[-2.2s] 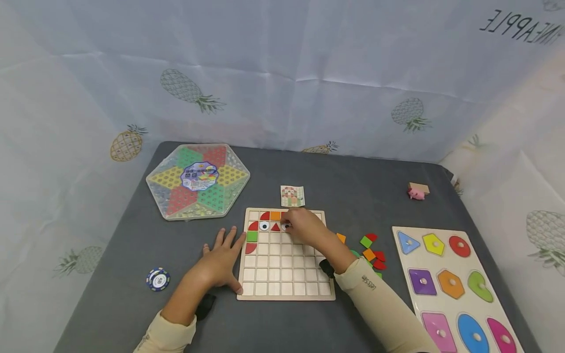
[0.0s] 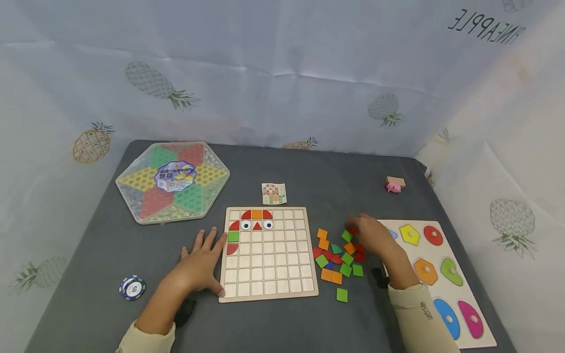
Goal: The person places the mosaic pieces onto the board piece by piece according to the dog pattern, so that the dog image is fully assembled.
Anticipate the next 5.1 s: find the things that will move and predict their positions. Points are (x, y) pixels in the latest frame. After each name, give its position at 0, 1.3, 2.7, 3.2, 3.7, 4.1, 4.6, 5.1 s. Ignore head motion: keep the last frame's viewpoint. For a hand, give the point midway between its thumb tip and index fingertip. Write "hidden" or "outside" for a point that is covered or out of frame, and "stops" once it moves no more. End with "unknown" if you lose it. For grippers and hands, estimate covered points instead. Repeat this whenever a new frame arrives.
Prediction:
red quarter-circle tile: (352, 229) (269, 234) stops
red quarter-circle tile: (317, 252) (317, 252) (317, 252) (317, 254) (290, 240) (273, 244) stops
right hand: (350, 232) (268, 233) (319, 254) (316, 259) (286, 246) (270, 251) stops

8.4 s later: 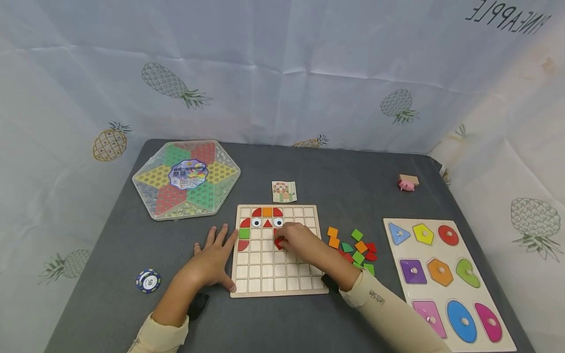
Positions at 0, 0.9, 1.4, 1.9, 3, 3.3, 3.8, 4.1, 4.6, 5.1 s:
red quarter-circle tile: (372, 247) (372, 247) (372, 247) (372, 247) (370, 245) (358, 231) (265, 231) (257, 231) stops
right hand: (275, 246) (278, 248) (277, 248) (276, 248) (369, 248) (354, 234) (265, 231) (256, 231) (257, 235) (282, 236)

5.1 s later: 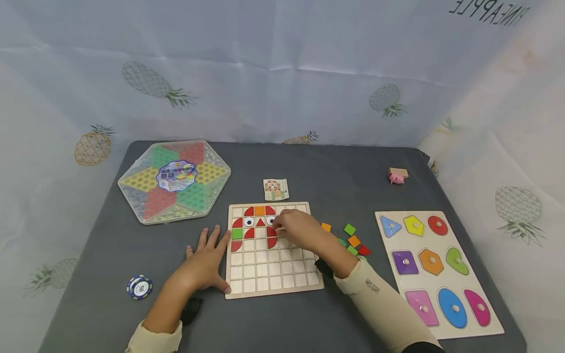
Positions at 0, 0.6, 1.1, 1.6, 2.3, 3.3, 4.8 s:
red quarter-circle tile: (331, 249) (331, 249) (332, 249) (298, 239) (250, 242) stops
orange square tile: (326, 227) (326, 227) (326, 227) (326, 227) (326, 227) (326, 227) (301, 225)
right hand: (276, 235) (331, 253) (331, 255) (295, 245) (248, 247) (248, 249) (300, 227)

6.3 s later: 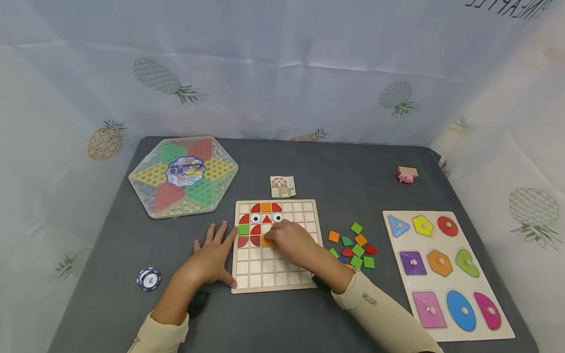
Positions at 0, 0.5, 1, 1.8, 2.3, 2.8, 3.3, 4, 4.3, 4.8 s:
green square tile: (357, 227) (356, 228) (355, 228) (274, 252) (266, 253) stops
green square tile: (334, 253) (334, 253) (334, 253) (334, 253) (334, 253) (332, 253) (331, 253) (309, 246) (270, 262) (267, 263)
right hand: (269, 242) (343, 223) (353, 231) (271, 259) (264, 258) (280, 250) (328, 257) (306, 251) (269, 264) (265, 263)

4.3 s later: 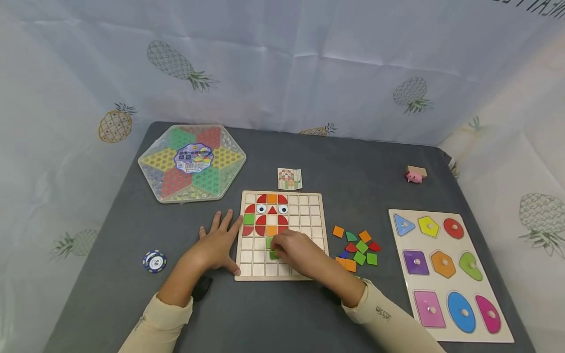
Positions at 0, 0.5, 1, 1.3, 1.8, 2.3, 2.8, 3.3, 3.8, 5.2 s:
green square tile: (359, 258) (359, 258) (359, 258) (359, 258) (359, 258) (358, 258) (351, 253) (272, 271) stops
right hand: (273, 255) (269, 255) (278, 256) (323, 250) (359, 265) (358, 265) (345, 260) (272, 276) (268, 276) (317, 237)

